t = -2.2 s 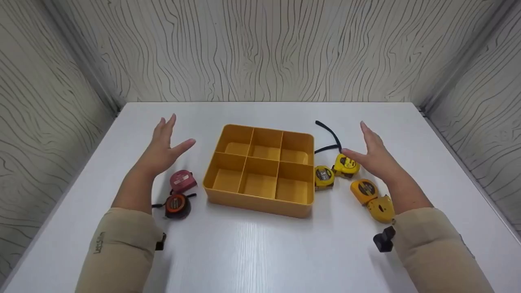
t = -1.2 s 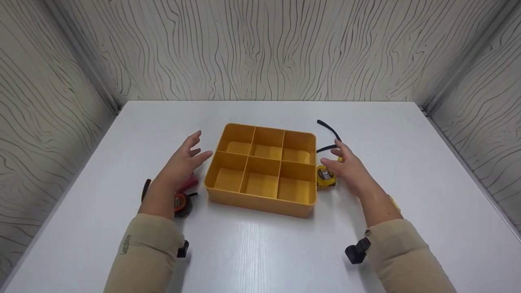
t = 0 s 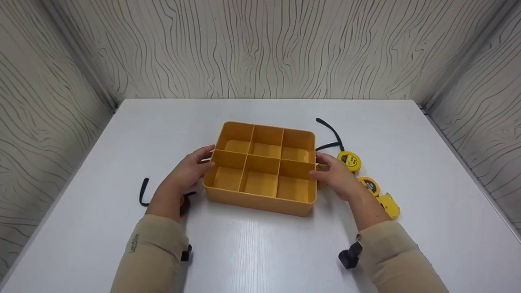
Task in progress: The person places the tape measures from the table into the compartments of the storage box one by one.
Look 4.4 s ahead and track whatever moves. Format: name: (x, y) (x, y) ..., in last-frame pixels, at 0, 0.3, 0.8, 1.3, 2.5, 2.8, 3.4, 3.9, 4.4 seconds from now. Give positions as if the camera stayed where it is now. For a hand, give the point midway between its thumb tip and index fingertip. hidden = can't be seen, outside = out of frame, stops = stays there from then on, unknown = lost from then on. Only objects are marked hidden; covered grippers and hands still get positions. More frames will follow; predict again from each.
yellow six-compartment storage box: (261, 168) (262, 169) (263, 172) (265, 176) stops
left hand: (223, 162) (223, 164) (224, 166) (224, 171) stops
right hand: (316, 169) (316, 170) (316, 170) (317, 172) (319, 174) (325, 169) (343, 157) (358, 155) (360, 159)

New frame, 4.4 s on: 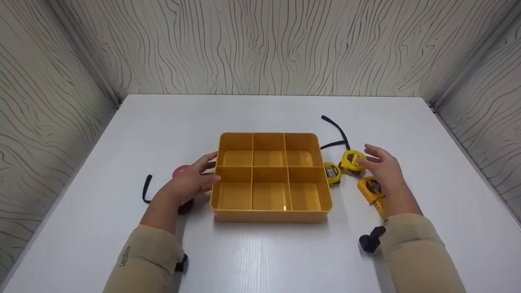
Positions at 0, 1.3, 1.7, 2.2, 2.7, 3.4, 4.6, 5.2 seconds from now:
yellow tape measure with yellow label and black strap: (353, 162) (354, 161) (354, 162) (352, 161) (352, 160) (357, 156) (377, 126) (380, 110)
right hand: (366, 158) (361, 168) (363, 168) (361, 168) (358, 166) (364, 163) (384, 134) (387, 117)

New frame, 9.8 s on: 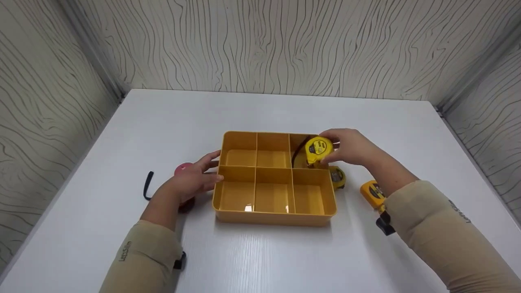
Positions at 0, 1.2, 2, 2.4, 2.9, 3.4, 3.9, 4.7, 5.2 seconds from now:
yellow tape measure with yellow label and black strap: (318, 151) (305, 159) stops
yellow 3 m tape measure with dark label and black strap: (337, 177) (337, 177) (337, 177) (337, 177) (336, 176) (336, 176) (337, 176) (351, 157) (361, 146)
right hand: (324, 158) (329, 148) (343, 163) (340, 172) (336, 180) (336, 183) (337, 183) (356, 164) (365, 152)

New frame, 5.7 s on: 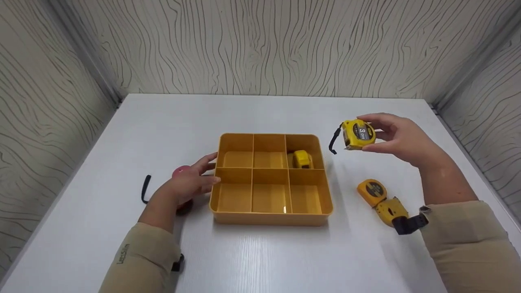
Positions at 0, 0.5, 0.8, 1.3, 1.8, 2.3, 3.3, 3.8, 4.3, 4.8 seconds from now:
yellow 3 m tape measure with dark label and black strap: (358, 134) (351, 135) (350, 134) (347, 142) (335, 160) (318, 178) (316, 187) (317, 189) (306, 195) (306, 195)
right hand: (364, 141) (358, 141) (357, 142) (356, 149) (341, 167) (325, 183) (320, 194) (321, 196) (323, 189) (328, 184)

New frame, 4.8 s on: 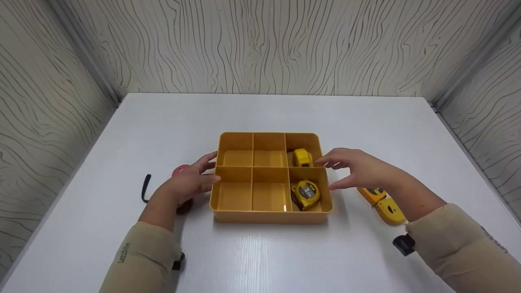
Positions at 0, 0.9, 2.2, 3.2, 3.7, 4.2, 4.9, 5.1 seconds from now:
orange-yellow tape measure with black label: (372, 193) (372, 193) (370, 189) (363, 180) (364, 172) (363, 157) (340, 143) (326, 141)
right hand: (328, 183) (362, 171) (375, 195) (367, 187) (371, 179) (369, 164) (346, 150) (332, 148)

